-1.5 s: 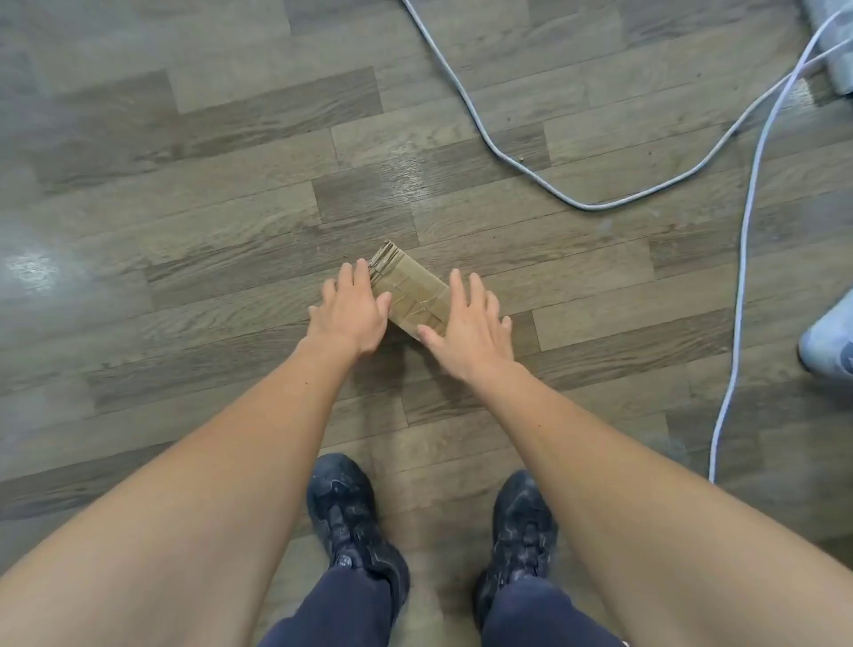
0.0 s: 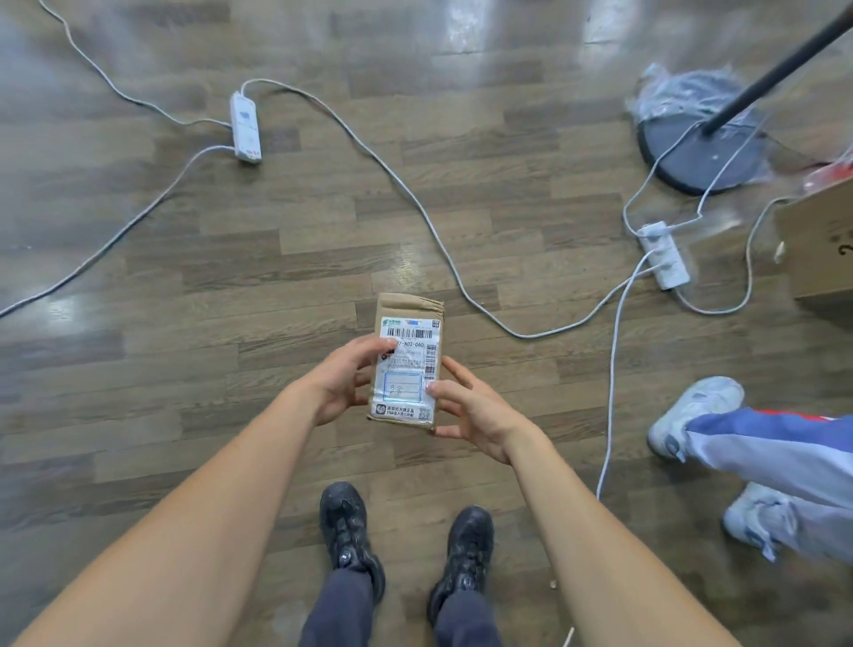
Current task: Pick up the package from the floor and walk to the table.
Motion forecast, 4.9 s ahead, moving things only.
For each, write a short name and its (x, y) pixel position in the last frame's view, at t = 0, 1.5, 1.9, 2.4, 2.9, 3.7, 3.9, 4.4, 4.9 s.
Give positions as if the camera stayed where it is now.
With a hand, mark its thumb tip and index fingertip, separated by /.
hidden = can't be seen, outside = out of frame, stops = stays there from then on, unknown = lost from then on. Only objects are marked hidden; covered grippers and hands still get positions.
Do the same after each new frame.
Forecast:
small cardboard box with white shipping label: (407, 360) outside hidden hidden hidden hidden hidden hidden hidden
left hand: (396, 346)/(403, 347) outside unknown
right hand: (423, 393)/(438, 360) outside unknown

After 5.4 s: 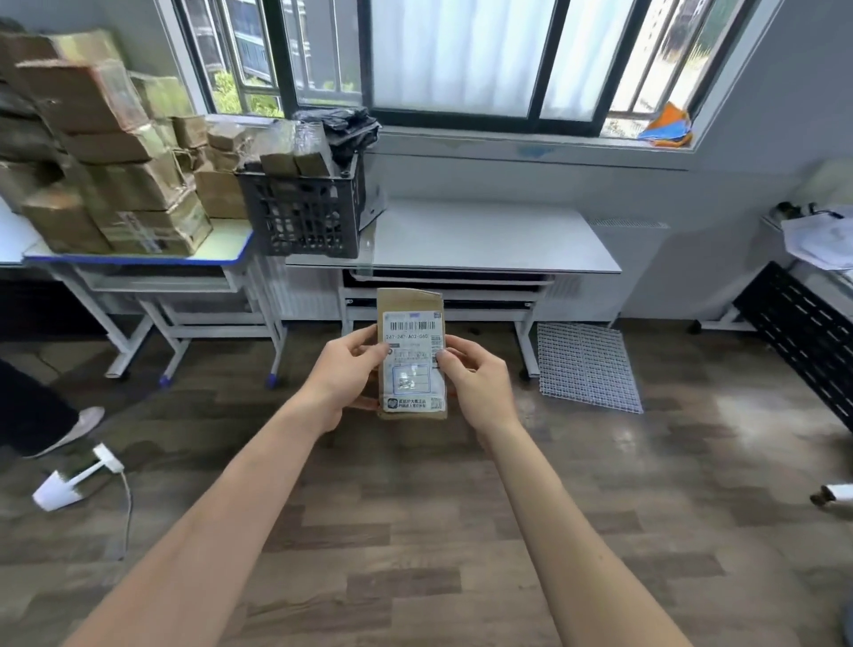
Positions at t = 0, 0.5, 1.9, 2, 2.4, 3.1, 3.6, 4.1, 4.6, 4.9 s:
small cardboard box with white shipping label: (412, 354) (417, 249) (343, 144) (342, 145) (340, 150) (338, 161) (341, 163) (343, 158) (345, 158) (328, 148)
left hand: (387, 340)/(388, 323) (400, 220)/(405, 211) (329, 113)/(338, 108) (328, 114)/(337, 110) (327, 118)/(334, 116) (324, 126)/(323, 129) (326, 126)/(324, 127) (334, 120)/(325, 116) (348, 111)/(337, 106) (369, 117)/(357, 119)
right hand: (442, 352)/(438, 341) (444, 226)/(443, 224) (355, 119)/(347, 119) (355, 122)/(345, 119) (353, 127)/(345, 125) (350, 131)/(344, 133) (352, 132)/(350, 133) (350, 122)/(344, 121) (360, 112)/(363, 106) (380, 121)/(378, 110)

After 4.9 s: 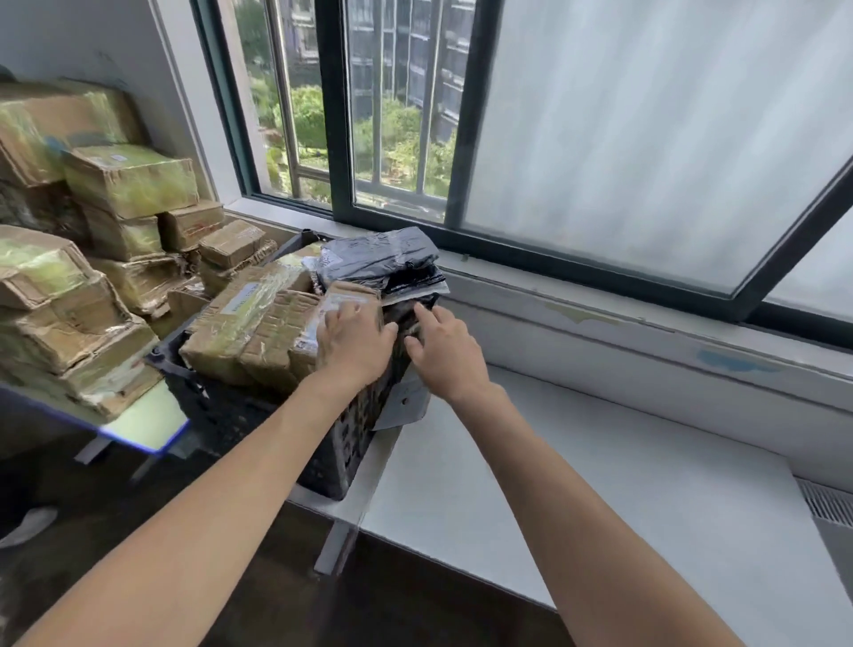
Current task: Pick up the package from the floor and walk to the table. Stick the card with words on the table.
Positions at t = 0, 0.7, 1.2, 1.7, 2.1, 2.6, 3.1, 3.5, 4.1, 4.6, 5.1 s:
small cardboard box with white shipping label: (327, 327) (333, 346) stops
white card marked 待处理: (404, 403) (404, 403) (404, 403) (415, 396) (412, 397) (458, 382) (494, 395) (494, 398) (482, 384) (473, 377) (473, 375)
white card marked 异常: hidden hidden hidden hidden hidden hidden hidden hidden (473, 434) (478, 431) (484, 416)
left hand: (390, 321)/(374, 310) (442, 401)/(427, 388) (412, 387)/(402, 378) (405, 401)/(404, 393) (401, 403)/(400, 392) (447, 374)/(447, 373) (490, 379)/(494, 381) (479, 372)/(484, 385) (468, 420)/(471, 436) (472, 420)/(479, 437) (475, 406)/(480, 417)
right hand: (409, 335)/(420, 302) (465, 397)/(469, 358) (441, 392)/(442, 359) (427, 394)/(436, 385) (423, 393)/(427, 397) (487, 383)/(484, 382) (519, 392)/(527, 395) (522, 393)/(519, 403) (504, 385)/(503, 388) (492, 378)/(493, 386) (514, 372)/(514, 382)

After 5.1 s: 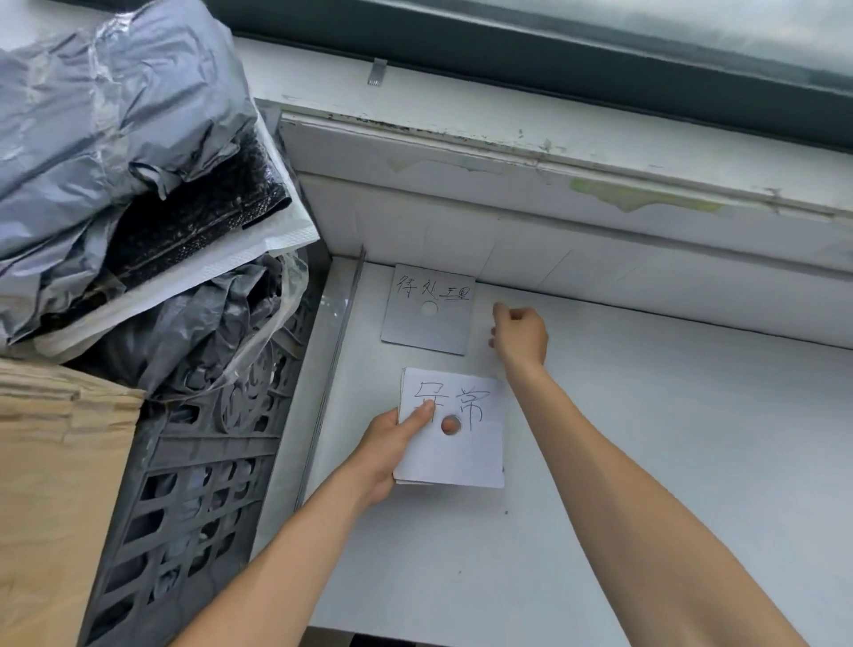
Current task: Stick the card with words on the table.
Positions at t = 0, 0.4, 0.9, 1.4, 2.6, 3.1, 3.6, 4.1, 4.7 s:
white card marked 异常: (450, 427) (507, 396) (587, 396) (603, 394) (571, 339) (567, 334) stops
white card marked 已完成: hidden hidden hidden hidden (528, 424) (529, 425) (575, 398) (697, 412) (727, 368)
left hand: (434, 402)/(444, 410) (496, 377)/(499, 381) (570, 375)/(565, 378) (576, 372)/(580, 378) (532, 402)/(528, 410) (534, 404)/(528, 410) (586, 386)/(567, 386) (689, 384)/(685, 393) (641, 416)/(637, 419)
right hand: (498, 304)/(499, 318) (546, 395)/(551, 400) (625, 403)/(618, 410) (648, 399)/(644, 401) (601, 340)/(606, 349) (594, 332)/(619, 349) (642, 391)/(636, 405) (745, 423)/(748, 431) (772, 365)/(771, 374)

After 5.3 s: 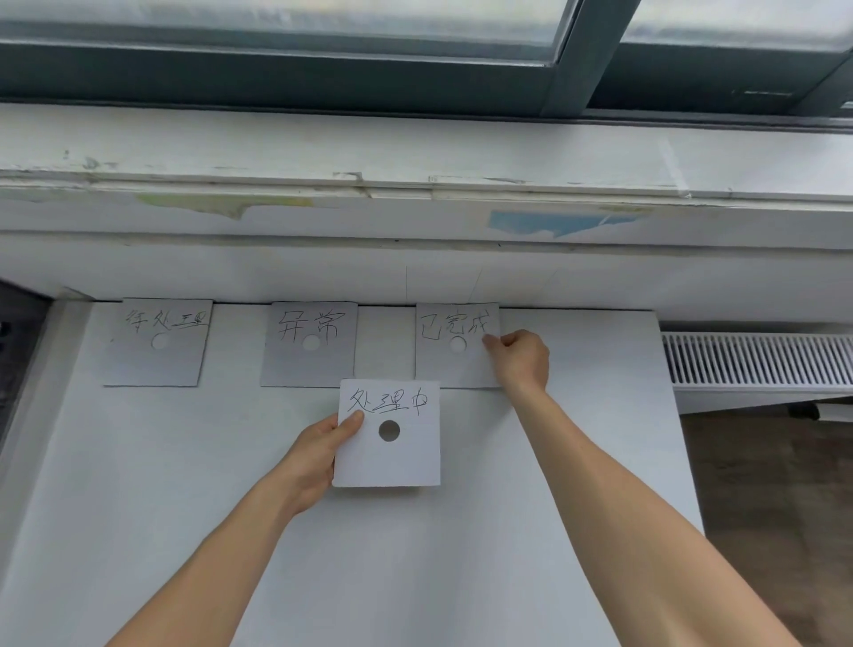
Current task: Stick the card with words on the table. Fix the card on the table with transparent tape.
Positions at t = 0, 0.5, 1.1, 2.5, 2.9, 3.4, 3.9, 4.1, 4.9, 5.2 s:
white card marked 处理中: (388, 432) (414, 401) (565, 357) (583, 347) (591, 345) stops
left hand: (363, 413)/(378, 414) (383, 391)/(394, 391) (488, 400)/(492, 391) (468, 406)/(468, 403) (325, 384)/(331, 386) outside outside outside outside outside
right hand: (489, 334)/(496, 347) (485, 338)/(476, 363) (621, 361)/(620, 364) (626, 356)/(626, 365) (447, 334)/(449, 340) (99, 353)/(125, 365) outside/(22, 401) outside/(17, 387) outside/(13, 363) (31, 349)/(41, 363)

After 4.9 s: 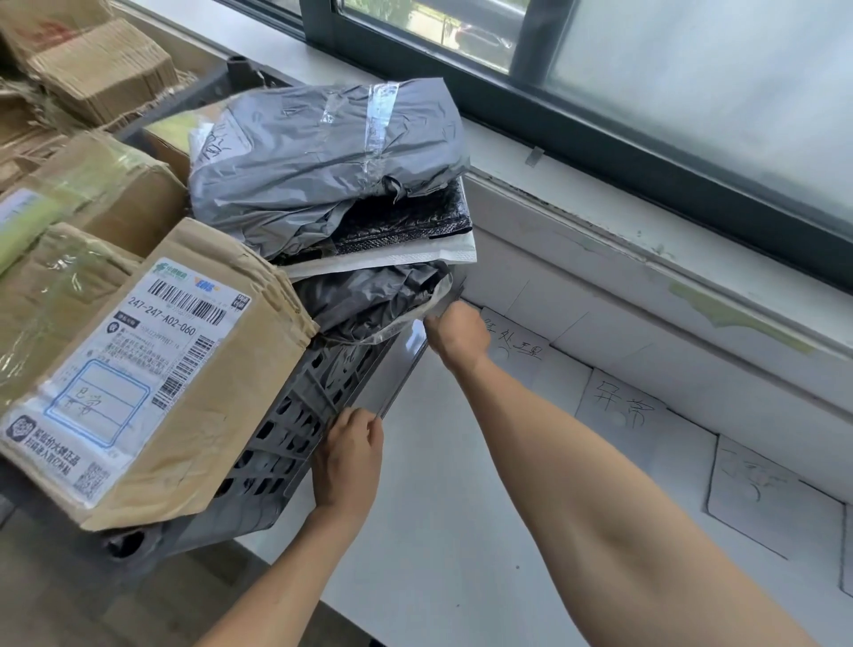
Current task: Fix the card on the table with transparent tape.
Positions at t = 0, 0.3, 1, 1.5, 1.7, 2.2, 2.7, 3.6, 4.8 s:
transparent tape strip: (395, 374) (426, 390) (535, 459) (537, 451) (538, 451) (539, 450) (508, 515) stops
transparent tape strip: hidden hidden (441, 398) (441, 398) (441, 398) (441, 398) (441, 398) (388, 378) (529, 492)
left hand: (368, 422)/(372, 435) (405, 445)/(409, 457) (517, 511)/(516, 516) (521, 510)/(522, 515) (522, 508)/(523, 513) (548, 504)/(521, 496) (400, 393)/(390, 380) (371, 417)/(375, 418) (472, 477)/(471, 478)
right hand: (435, 318)/(443, 328) (479, 331)/(485, 346) (577, 412)/(575, 419) (575, 404)/(575, 410) (577, 404)/(575, 409) (585, 392)/(589, 399) (515, 315)/(509, 326) (424, 338)/(433, 347) (525, 376)/(525, 384)

